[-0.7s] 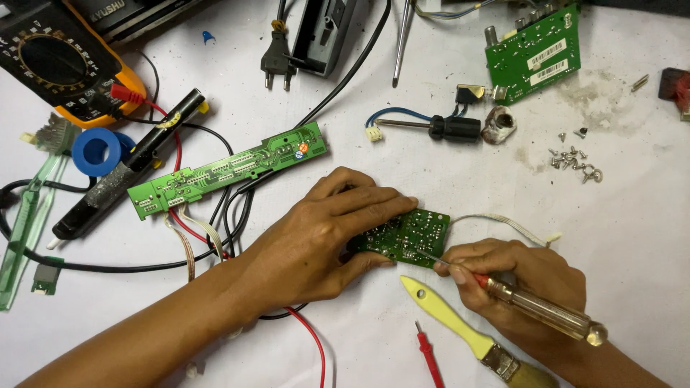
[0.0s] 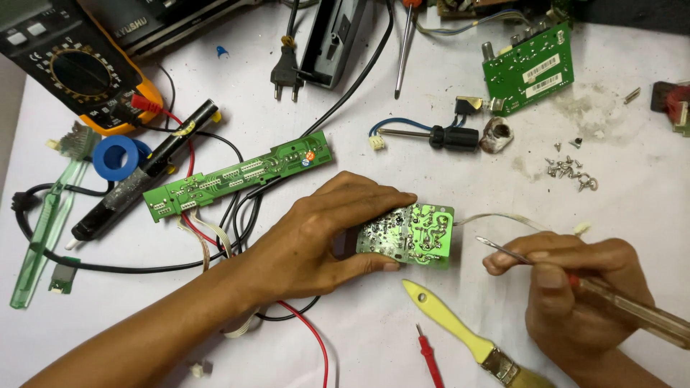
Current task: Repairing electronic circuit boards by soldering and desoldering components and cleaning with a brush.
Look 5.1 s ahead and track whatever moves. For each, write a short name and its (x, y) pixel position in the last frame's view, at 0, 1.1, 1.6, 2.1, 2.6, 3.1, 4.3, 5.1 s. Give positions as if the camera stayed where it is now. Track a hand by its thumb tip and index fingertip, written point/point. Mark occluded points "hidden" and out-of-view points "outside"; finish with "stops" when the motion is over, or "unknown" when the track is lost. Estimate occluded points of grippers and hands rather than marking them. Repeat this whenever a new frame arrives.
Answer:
clear-handled screwdriver with red collar: (598, 292) (514, 280) (508, 272) (536, 266) (530, 278) (534, 286) (528, 291) (530, 284)
right hand: (534, 261)/(525, 263) (453, 262)/(465, 259) (451, 262)/(461, 257) (475, 254)/(490, 255) (468, 271)/(481, 264) (469, 274)/(483, 265) (466, 274)/(479, 268) (467, 275)/(478, 267)

